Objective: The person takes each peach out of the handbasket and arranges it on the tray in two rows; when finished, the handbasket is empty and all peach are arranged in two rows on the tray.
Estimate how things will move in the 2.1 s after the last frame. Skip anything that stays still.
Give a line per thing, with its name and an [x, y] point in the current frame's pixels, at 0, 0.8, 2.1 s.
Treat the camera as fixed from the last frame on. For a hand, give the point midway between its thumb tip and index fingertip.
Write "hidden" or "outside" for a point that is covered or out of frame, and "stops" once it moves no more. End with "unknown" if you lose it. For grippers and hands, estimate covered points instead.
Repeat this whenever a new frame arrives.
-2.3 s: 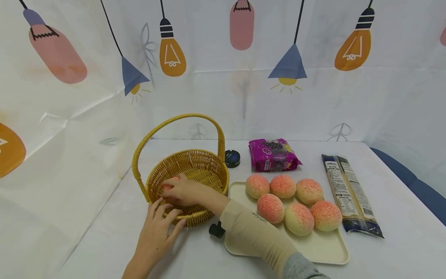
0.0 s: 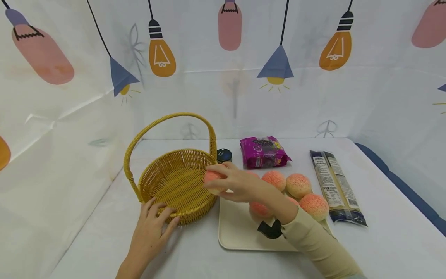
pink and yellow peach: [215, 181] [229, 195] [233, 207]
right hand: [212, 194] [228, 208] [232, 212]

